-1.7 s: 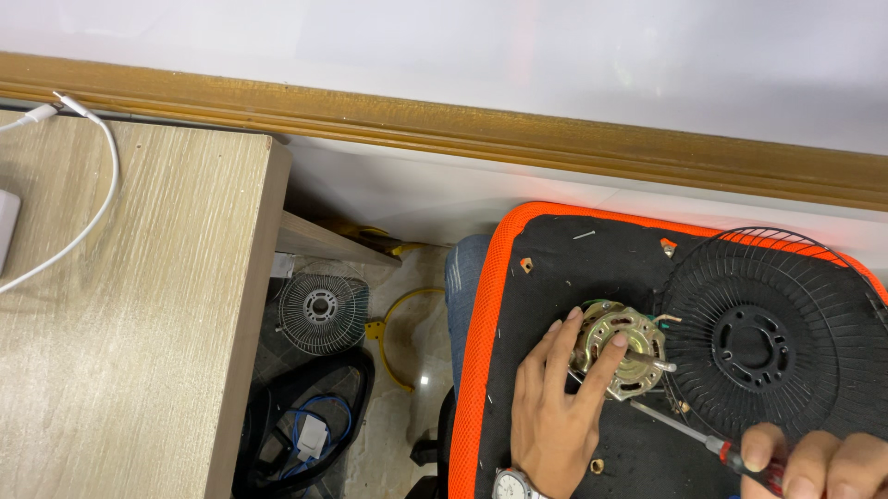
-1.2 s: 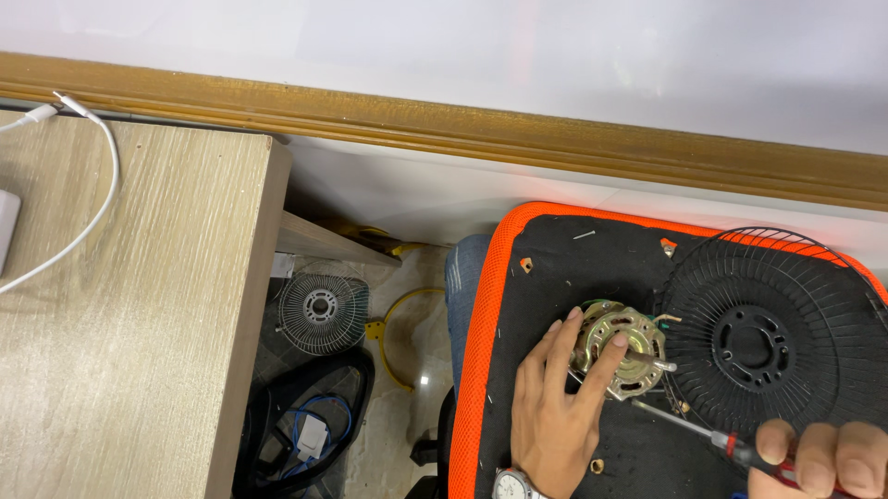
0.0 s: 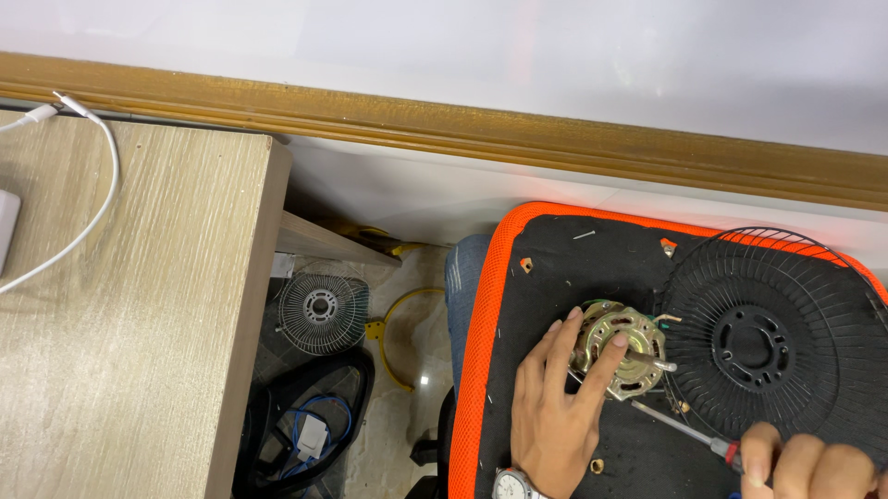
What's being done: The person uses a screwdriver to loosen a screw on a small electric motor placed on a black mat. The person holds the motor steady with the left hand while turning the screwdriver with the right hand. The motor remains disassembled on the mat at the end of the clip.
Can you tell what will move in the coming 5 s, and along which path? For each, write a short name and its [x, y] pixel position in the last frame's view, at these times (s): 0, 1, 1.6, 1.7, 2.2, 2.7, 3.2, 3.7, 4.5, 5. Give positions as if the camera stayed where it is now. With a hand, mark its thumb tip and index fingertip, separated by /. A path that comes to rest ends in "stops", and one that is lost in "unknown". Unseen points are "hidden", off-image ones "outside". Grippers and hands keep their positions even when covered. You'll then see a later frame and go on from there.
red and black screwdriver: [753, 463] [756, 458] [752, 463] [750, 466] [749, 467] [749, 465] [748, 473] [752, 468] [755, 443] [756, 456]
right hand: [871, 493]/[864, 496] [874, 487]/[864, 496] [871, 489]/[859, 498] [871, 490]/outside [874, 492]/outside [877, 490]/outside [838, 491]/[832, 497] [798, 451]/[810, 476] [833, 459]/[821, 422] [836, 474]/[841, 441]

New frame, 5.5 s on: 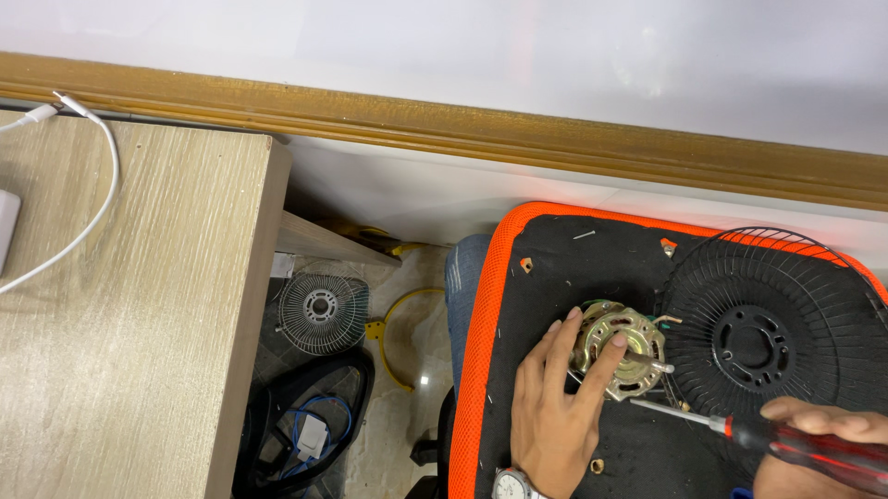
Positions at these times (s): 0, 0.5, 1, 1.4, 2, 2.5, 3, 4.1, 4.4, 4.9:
red and black screwdriver: [759, 435] [757, 442] [758, 450] [759, 450] [759, 435] [758, 453] [772, 441] [874, 455] [848, 372] [774, 351]
right hand: [858, 478]/[859, 434] [866, 476]/[862, 428] [849, 477]/[846, 442] [852, 490]/[855, 446] [862, 473]/[857, 444] [856, 461]/[859, 447] [839, 461]/[839, 440] [871, 476]/[860, 425] [789, 387]/[840, 341] [637, 418]/[670, 330]

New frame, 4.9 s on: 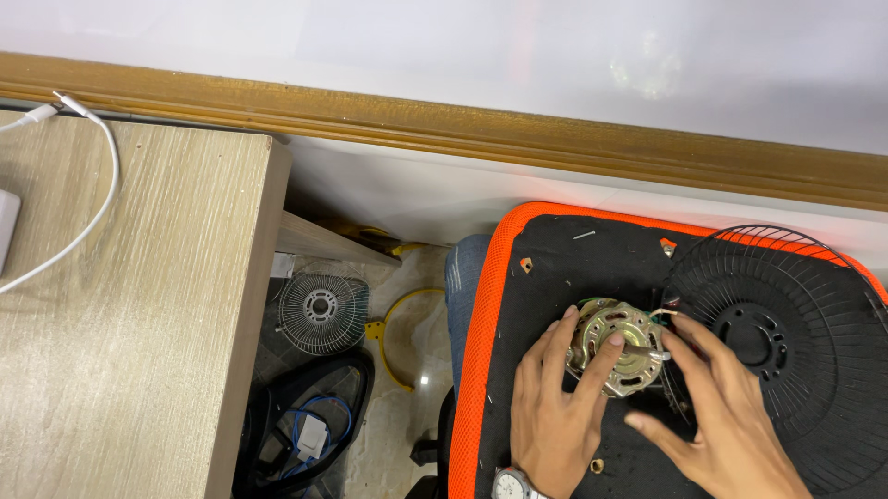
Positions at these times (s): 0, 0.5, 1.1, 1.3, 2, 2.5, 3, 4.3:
red and black screwdriver: [769, 350] [706, 333] [709, 335] stops
black wire fan guard: [766, 337] [784, 338] stops
small metal screw: hidden hidden hidden hidden [662, 384] [688, 400] [680, 389] [711, 385]
left hand: [598, 392]/[620, 334] [618, 398]/[617, 334] [604, 383]/[605, 333] [602, 383]/[607, 333] [610, 384]/[607, 325] [604, 392]/[603, 322] [596, 390]/[592, 320] [626, 385]/[568, 333]
right hand: [634, 417]/[666, 330] [650, 406]/[664, 335] [653, 376]/[652, 329] [658, 377]/[657, 354] [662, 391]/[674, 377] [687, 392]/[702, 381] [679, 383]/[693, 371] [706, 384]/[712, 372]

